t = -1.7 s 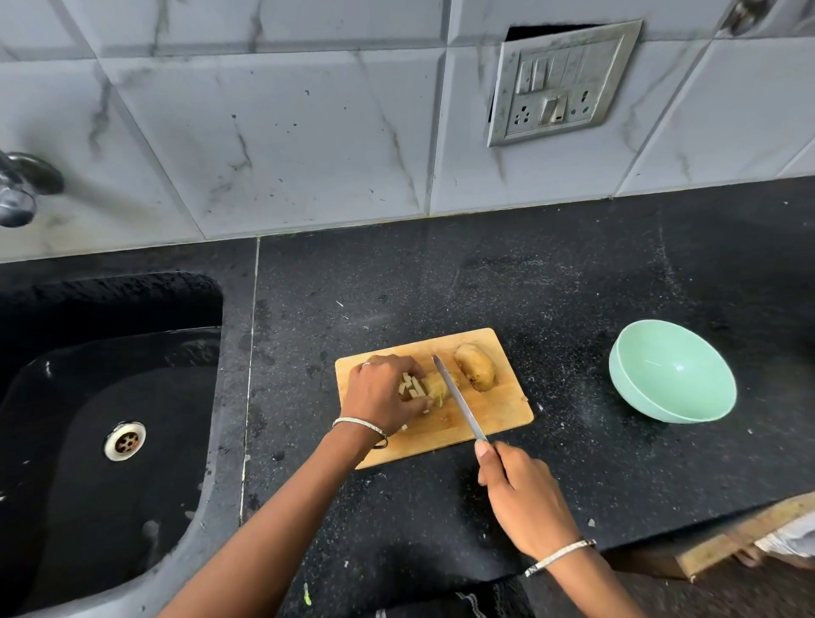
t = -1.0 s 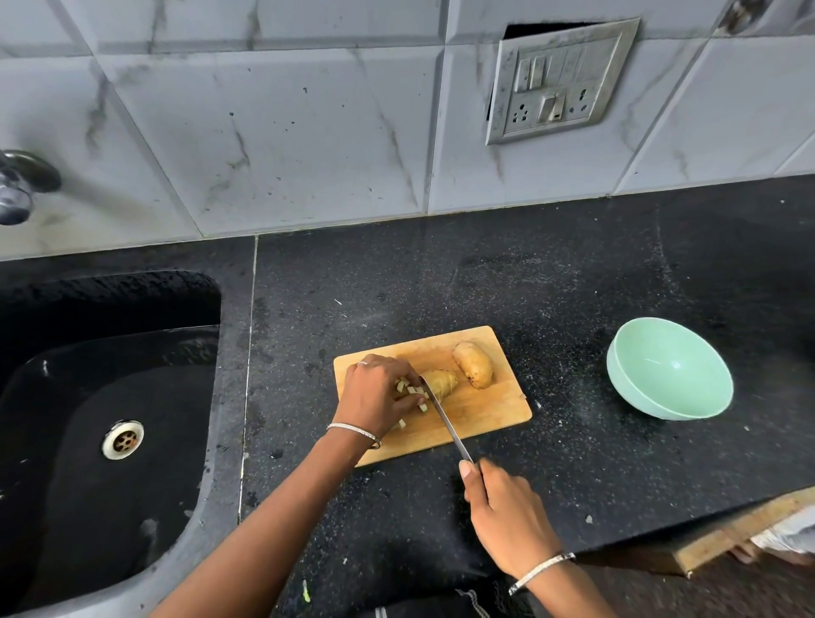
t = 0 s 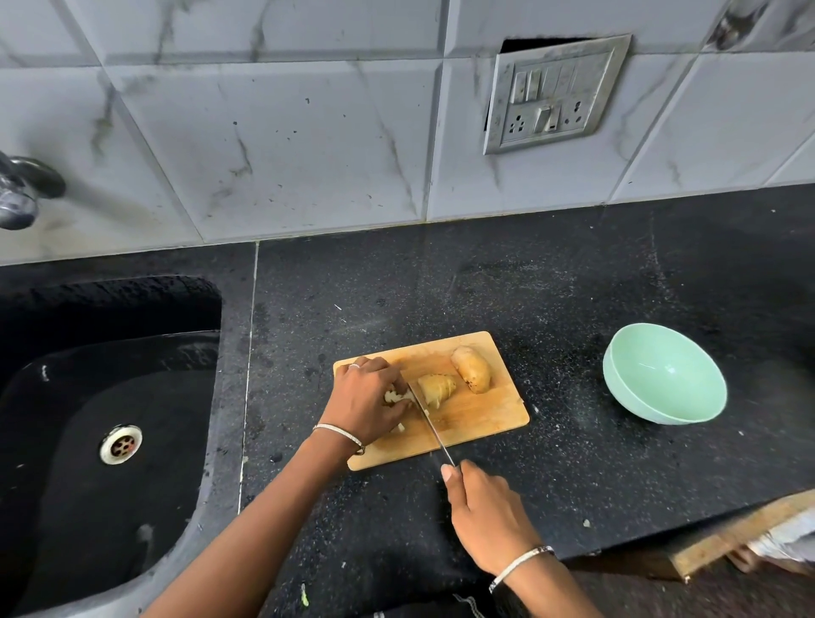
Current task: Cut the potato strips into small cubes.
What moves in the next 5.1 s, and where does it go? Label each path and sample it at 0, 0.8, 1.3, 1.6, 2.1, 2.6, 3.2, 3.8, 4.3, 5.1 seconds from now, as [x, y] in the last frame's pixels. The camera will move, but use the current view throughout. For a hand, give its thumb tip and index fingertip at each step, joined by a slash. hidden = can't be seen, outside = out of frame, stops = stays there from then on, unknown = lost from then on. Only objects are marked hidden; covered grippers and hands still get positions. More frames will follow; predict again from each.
steel kitchen knife: [436, 433] [435, 433] [461, 426] [464, 410] [458, 413] [457, 414] [427, 427] [448, 419] stops
bunch of potato strips and cubes: [397, 396] [383, 411] [383, 411] [383, 411] [383, 411] [383, 411] [383, 411] [414, 390] stops
left hand: [410, 401]/[402, 390] [398, 376]/[375, 389] [400, 378]/[394, 375] [445, 400]/[427, 371] [436, 397]/[423, 381] [426, 401]/[409, 384] [399, 389]/[389, 380] [425, 399]/[410, 375] [424, 396]/[412, 375] [420, 399]/[404, 372]
right hand: [446, 462]/[455, 492] [453, 462]/[463, 489] [476, 459]/[489, 492] [477, 444]/[482, 477] [472, 443]/[474, 484] [472, 446]/[474, 484] [444, 457]/[449, 498] [460, 446]/[458, 482] [457, 443]/[456, 472] [454, 448]/[455, 474]

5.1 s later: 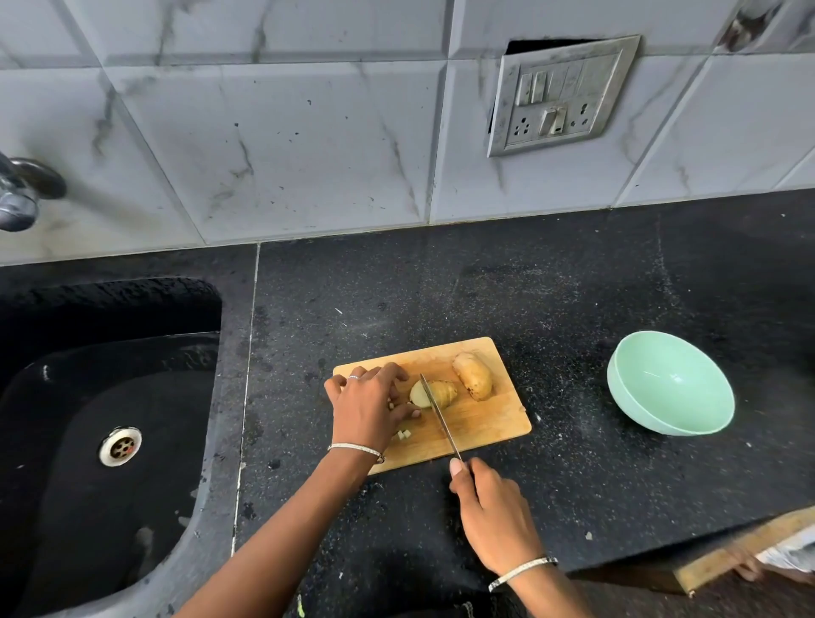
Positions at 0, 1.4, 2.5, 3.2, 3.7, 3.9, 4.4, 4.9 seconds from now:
steel kitchen knife: [446, 428] [431, 427] [425, 428] [421, 437] [431, 441] [442, 416] [431, 426] [446, 411]
bunch of potato strips and cubes: [419, 395] [412, 397] [409, 395] [409, 394] [409, 392] [409, 395] [392, 409] [397, 416]
left hand: [421, 406]/[405, 378] [411, 401]/[404, 384] [406, 401]/[396, 390] [399, 397]/[397, 394] [397, 394]/[390, 392] [392, 399]/[385, 400] [377, 393]/[388, 381] [400, 381]/[398, 374]
right hand: [454, 457]/[455, 483] [443, 455]/[443, 482] [442, 458]/[446, 489] [425, 460]/[435, 477] [453, 468]/[459, 510] [456, 447]/[459, 481] [444, 455]/[444, 485] [461, 444]/[459, 478]

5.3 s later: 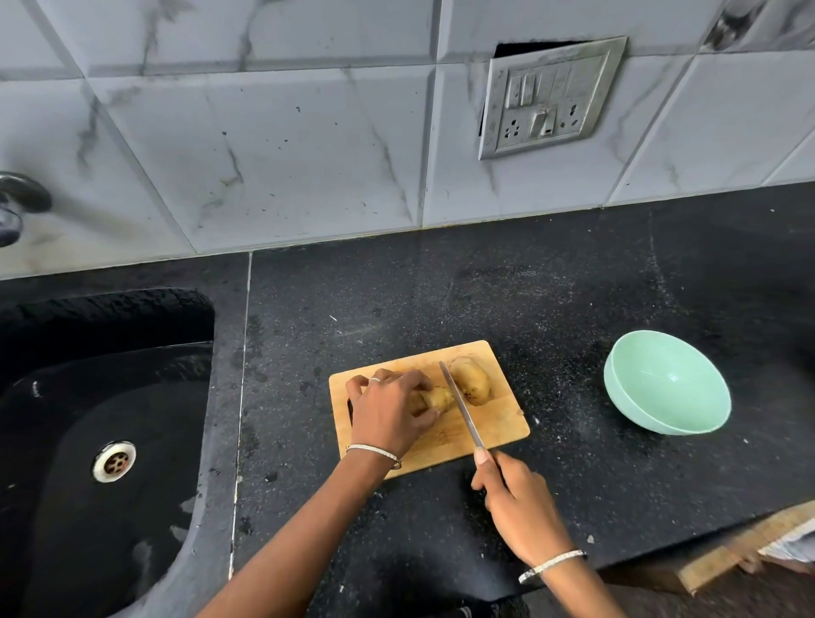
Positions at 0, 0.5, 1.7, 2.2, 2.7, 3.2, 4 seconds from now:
steel kitchen knife: [465, 413] [456, 420] [429, 422] [435, 433] [429, 429] [426, 437] [414, 441]
bunch of potato strips and cubes: hidden hidden [413, 405] [413, 404] [412, 404] [415, 406] [392, 422]
left hand: [442, 405]/[427, 384] [432, 410]/[414, 393] [419, 404]/[411, 386] [413, 406]/[405, 389] [408, 401]/[405, 391] [404, 404]/[399, 399] [395, 413]/[409, 381]
right hand: [480, 449]/[476, 485] [472, 454]/[472, 492] [440, 448]/[441, 472] [452, 464]/[452, 496] [442, 458]/[445, 491] [436, 462]/[446, 474] [429, 463]/[432, 505]

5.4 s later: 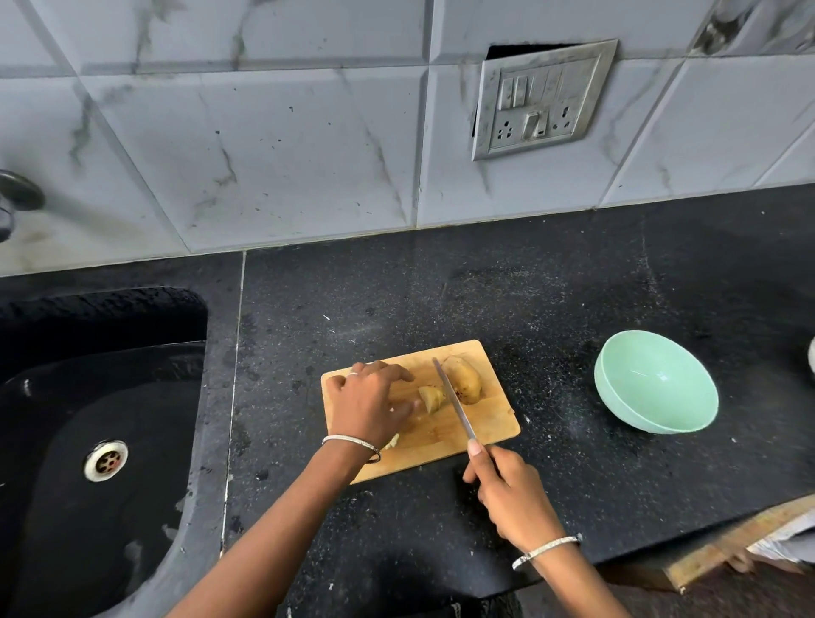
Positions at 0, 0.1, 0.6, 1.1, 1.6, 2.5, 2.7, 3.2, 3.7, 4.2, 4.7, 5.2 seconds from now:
steel kitchen knife: [458, 409] [461, 408] [453, 416] [454, 414] [459, 415] [438, 429] [437, 436] [428, 423] [428, 424] [426, 431] stops
bunch of potato strips and cubes: [391, 441] hidden hidden hidden hidden [415, 401] stops
left hand: [415, 396]/[410, 376] [436, 400]/[425, 376] [436, 402]/[420, 385] [438, 399]/[428, 379] [441, 397]/[430, 382] [411, 403]/[409, 379] [411, 403]/[408, 380] [416, 404]/[405, 386] [413, 403]/[407, 387] [411, 403]/[407, 387] [407, 404]/[398, 388] [406, 401]/[401, 391]
right hand: [472, 440]/[469, 481] [475, 439]/[473, 481] [467, 448]/[465, 488] [468, 446]/[466, 488] [473, 446]/[469, 487] [451, 458]/[459, 488] [444, 463]/[448, 487] [445, 454]/[438, 481] [437, 452]/[438, 482] [439, 458]/[439, 487] [444, 461]/[443, 495] [438, 458]/[441, 486]

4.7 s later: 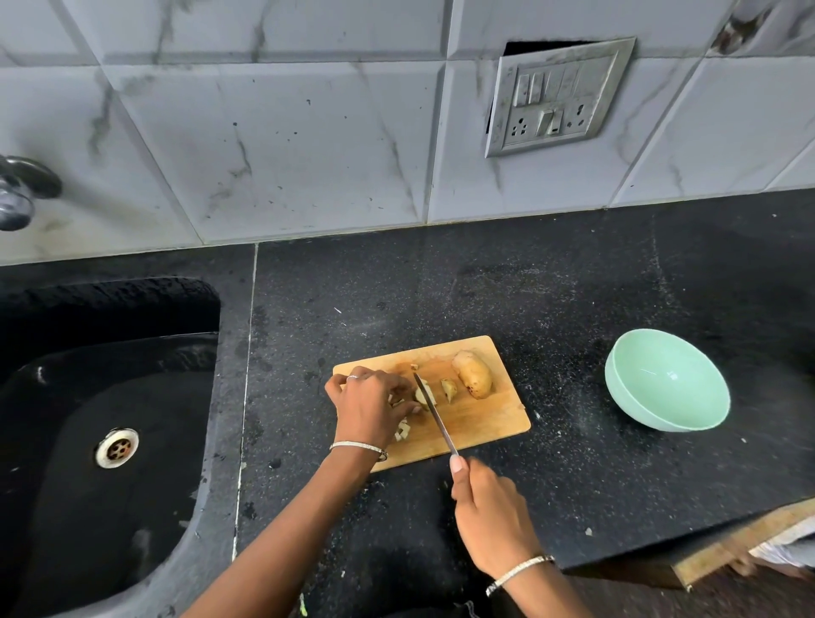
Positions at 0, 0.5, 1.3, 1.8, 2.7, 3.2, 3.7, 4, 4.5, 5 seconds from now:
steel kitchen knife: [439, 423] [434, 419] [429, 411] [440, 438] [430, 433] [440, 396] [443, 413] [482, 401] [480, 414] [474, 415]
bunch of potato strips and cubes: [424, 395] [419, 388] [421, 377] [422, 382] [405, 410] [405, 396] stops
left hand: [418, 397]/[410, 381] [418, 394]/[413, 384] [415, 392]/[414, 385] [415, 395]/[413, 388] [399, 396]/[397, 388] [384, 371]/[398, 363] [407, 379]/[409, 366] [435, 380]/[430, 367] [459, 393]/[448, 373] [455, 394]/[438, 378]
right hand: [457, 453]/[455, 487] [451, 450]/[453, 478] [440, 437]/[438, 467] [455, 469]/[456, 506] [446, 460]/[444, 500] [451, 419]/[452, 449] [458, 442]/[461, 484] [495, 430]/[492, 472] [496, 444]/[493, 488] [489, 443]/[484, 484]

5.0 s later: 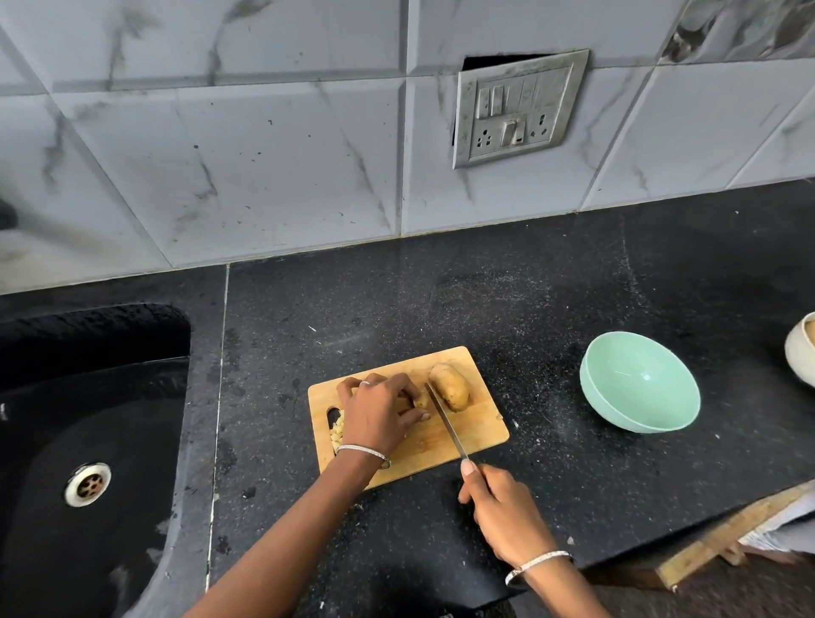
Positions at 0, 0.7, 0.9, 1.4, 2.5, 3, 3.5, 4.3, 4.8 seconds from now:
right hand: [466, 457]/[464, 500] [464, 456]/[461, 500] [465, 457]/[462, 501] [465, 457]/[464, 502] [461, 451]/[457, 492] [457, 452]/[449, 485] [457, 453]/[451, 489] [451, 463]/[452, 489] [460, 463]/[460, 501]

